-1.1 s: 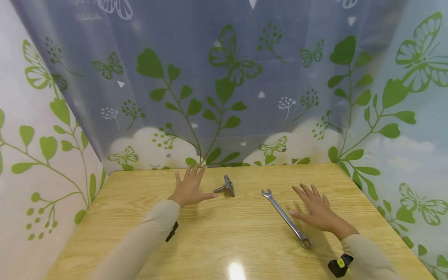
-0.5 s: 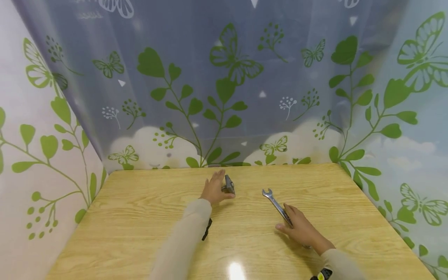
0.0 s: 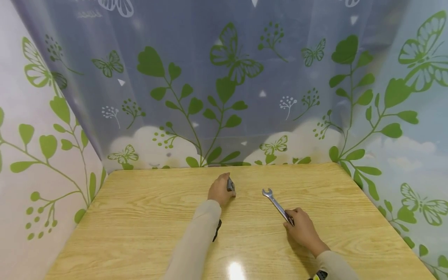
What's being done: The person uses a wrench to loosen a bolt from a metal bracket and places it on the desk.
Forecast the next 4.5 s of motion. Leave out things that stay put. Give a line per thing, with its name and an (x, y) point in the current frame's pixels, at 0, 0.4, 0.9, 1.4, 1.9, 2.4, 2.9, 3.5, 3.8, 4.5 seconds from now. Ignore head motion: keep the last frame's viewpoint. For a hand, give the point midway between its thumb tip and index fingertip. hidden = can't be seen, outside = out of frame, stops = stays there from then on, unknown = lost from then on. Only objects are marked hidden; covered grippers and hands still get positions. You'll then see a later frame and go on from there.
silver combination wrench: (284, 215) (285, 215) (286, 214) (275, 210) (264, 210) (258, 213) (255, 216) (252, 218) stops
square metal bracket with bolt: (230, 185) (230, 185) (229, 187) (230, 184) (226, 187) (226, 193) (223, 195) (222, 193) (223, 195) (225, 198)
left hand: (232, 180) (232, 181) (232, 183) (231, 179) (227, 182) (225, 188) (223, 190) (222, 189) (223, 191) (225, 194)
right hand: (282, 214) (284, 215) (284, 213) (274, 210) (264, 212) (259, 215) (256, 217) (254, 220) stops

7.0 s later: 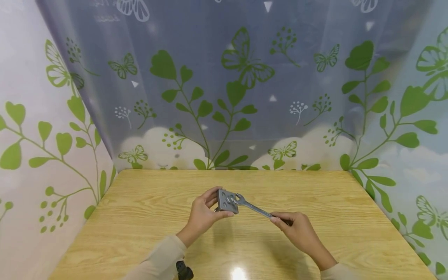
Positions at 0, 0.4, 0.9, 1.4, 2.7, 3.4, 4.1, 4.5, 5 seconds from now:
silver combination wrench: (262, 212) (256, 217) (252, 220) (253, 222) (257, 203) (271, 207) (256, 220) stops
square metal bracket with bolt: (227, 201) (227, 200) (225, 200) (226, 202) (237, 225) (229, 208) (226, 204) (227, 204) (229, 205)
left hand: (227, 196) (228, 195) (227, 196) (228, 198) (239, 220) (231, 204) stops
right hand: (268, 213) (260, 218) (255, 222) (256, 223) (259, 196) (275, 204) (261, 221) (257, 224) (259, 221)

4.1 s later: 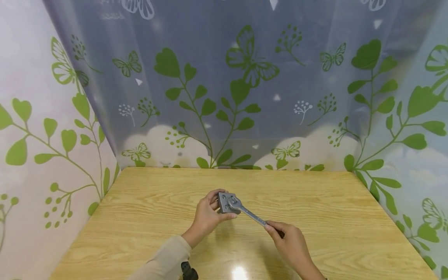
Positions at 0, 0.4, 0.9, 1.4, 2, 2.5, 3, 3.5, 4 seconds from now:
silver combination wrench: (259, 220) (256, 223) (259, 221) (258, 207) (258, 203) (270, 202) (267, 210) (255, 218) (248, 224)
square metal bracket with bolt: (228, 203) (229, 203) (232, 204) (235, 217) (239, 229) (233, 223) (227, 209) (223, 204) (221, 204)
left hand: (231, 199) (232, 199) (233, 200) (237, 214) (241, 226) (235, 219) (229, 204) (226, 199) (224, 198)
right hand: (263, 221) (260, 224) (262, 221) (259, 201) (256, 196) (272, 197) (272, 208) (260, 220) (253, 228)

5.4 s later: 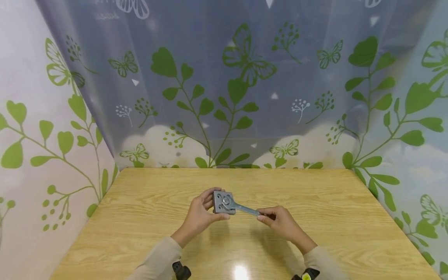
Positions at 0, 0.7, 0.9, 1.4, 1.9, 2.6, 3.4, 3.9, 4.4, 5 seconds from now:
silver combination wrench: (252, 212) (253, 199) (254, 198) (256, 199) (267, 198) (256, 212) (248, 222) (250, 214) (253, 207) (251, 205)
square metal bracket with bolt: (224, 202) (233, 216) (237, 221) (239, 226) (226, 214) (221, 205) (221, 205) (223, 207) (230, 221) (236, 234)
left hand: (226, 198) (235, 211) (239, 216) (240, 220) (228, 209) (222, 199) (223, 199) (224, 202) (233, 216) (238, 228)
right hand: (255, 211) (255, 193) (254, 191) (255, 191) (271, 193) (259, 213) (252, 223) (255, 214) (255, 200) (250, 196)

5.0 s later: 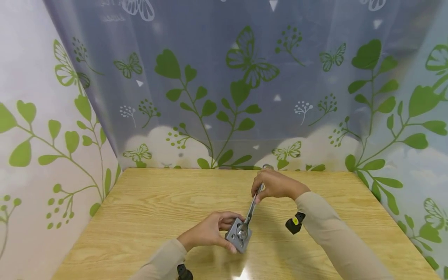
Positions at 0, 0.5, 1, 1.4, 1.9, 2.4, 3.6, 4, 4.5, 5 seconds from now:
silver combination wrench: (253, 206) (267, 203) (263, 212) (252, 220) (249, 226) (245, 228) (258, 211) (258, 203) (255, 205) (267, 204)
square metal bracket with bolt: (238, 235) (231, 227) (226, 211) (224, 207) (223, 206) (222, 206) (233, 221) (240, 228) (244, 233) (235, 223)
left hand: (241, 229) (232, 222) (229, 206) (227, 202) (226, 201) (226, 200) (235, 216) (242, 223) (246, 227) (237, 219)
right hand: (252, 198) (269, 198) (266, 212) (257, 224) (251, 229) (248, 230) (261, 205) (257, 196) (254, 196) (270, 197)

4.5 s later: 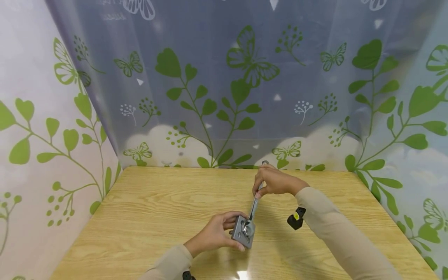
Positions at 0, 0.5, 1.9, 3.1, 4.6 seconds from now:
silver combination wrench: (254, 205) (267, 204) (290, 218) (297, 223) (297, 223)
square metal bracket with bolt: (243, 232) (234, 222) (224, 217) (232, 218) (235, 220)
left hand: (245, 226) (237, 218) (226, 212) (235, 212) (240, 215)
right hand: (254, 195) (269, 196) (292, 217) (254, 209) (239, 211)

